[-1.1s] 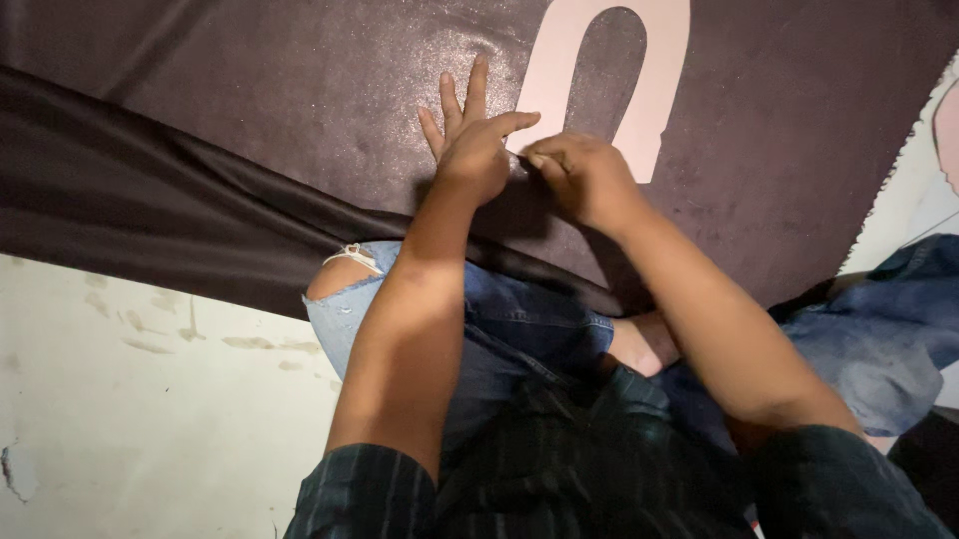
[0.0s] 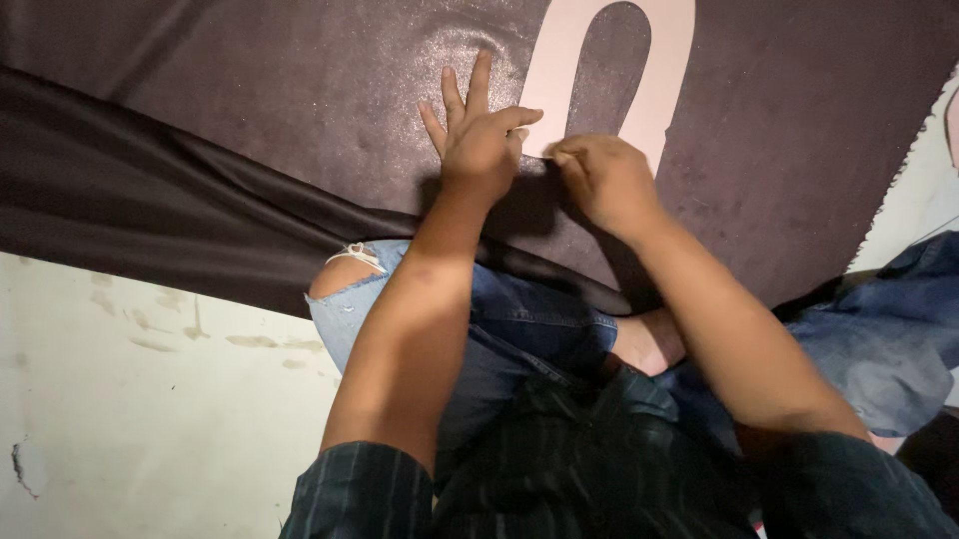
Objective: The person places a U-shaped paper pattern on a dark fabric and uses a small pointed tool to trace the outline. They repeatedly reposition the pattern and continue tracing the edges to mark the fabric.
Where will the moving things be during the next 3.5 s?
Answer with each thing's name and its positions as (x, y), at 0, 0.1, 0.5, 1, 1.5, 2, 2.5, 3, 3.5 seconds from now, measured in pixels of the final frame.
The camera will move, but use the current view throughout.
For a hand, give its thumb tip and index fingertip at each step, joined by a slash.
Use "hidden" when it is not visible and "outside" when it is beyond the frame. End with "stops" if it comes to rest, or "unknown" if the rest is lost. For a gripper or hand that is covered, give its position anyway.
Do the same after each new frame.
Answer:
pink U-shaped paper pattern marked 38: (557, 54) (557, 54) (557, 54) (557, 54) (557, 54) (557, 54) (553, 45) outside (498, 186)
small pointed tracing tool: (548, 159) (562, 153) (566, 151) (527, 154) (570, 155) (575, 79) (632, 159) (615, 168) hidden
left hand: (517, 137)/(540, 120) (518, 139)/(538, 122) (508, 132)/(539, 119) (512, 135)/(540, 119) (521, 144)/(539, 122) (522, 146)/(539, 123) (523, 119)/(519, 98) (475, 99)/(476, 77) (438, 103)/(447, 98)
right hand: (558, 160)/(554, 155) (570, 159)/(564, 154) (575, 156)/(572, 149) (544, 161)/(540, 151) (581, 158)/(577, 151) (587, 79)/(585, 74) (643, 154)/(642, 153) (629, 172)/(617, 156) (612, 196)/(592, 205)

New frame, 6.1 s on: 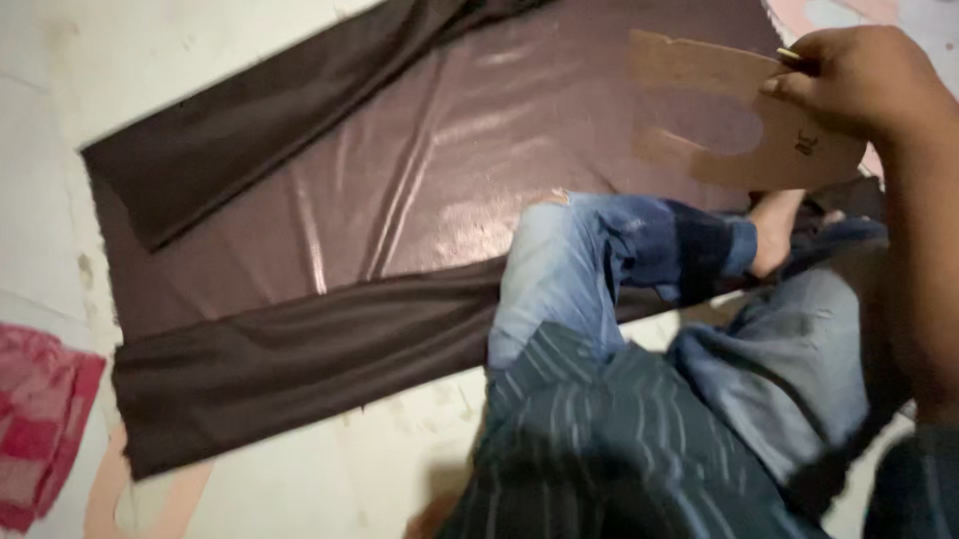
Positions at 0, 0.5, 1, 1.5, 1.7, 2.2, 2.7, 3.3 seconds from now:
pink U-shaped paper pattern marked 38: (719, 168) (709, 135) (502, 190) (492, 212) (483, 212) (497, 215) (505, 222) (505, 226)
small pointed tracing tool: (790, 55) (708, 52) hidden hidden hidden (580, 208) hidden hidden
left hand: (420, 482)/(403, 507) (412, 479)/(395, 502) (418, 532)/outside (356, 294)/(331, 287) (466, 227)/(444, 211) (502, 246)/(473, 202) (493, 237)/(463, 213) (486, 224)/(469, 210)
right hand: (777, 85)/(802, 65) (714, 74)/(722, 56) (572, 181)/(579, 183) (568, 210)/(570, 209) (564, 212)/(569, 208) (575, 218)/(583, 214) (597, 229)/(606, 225) (597, 231)/(604, 235)

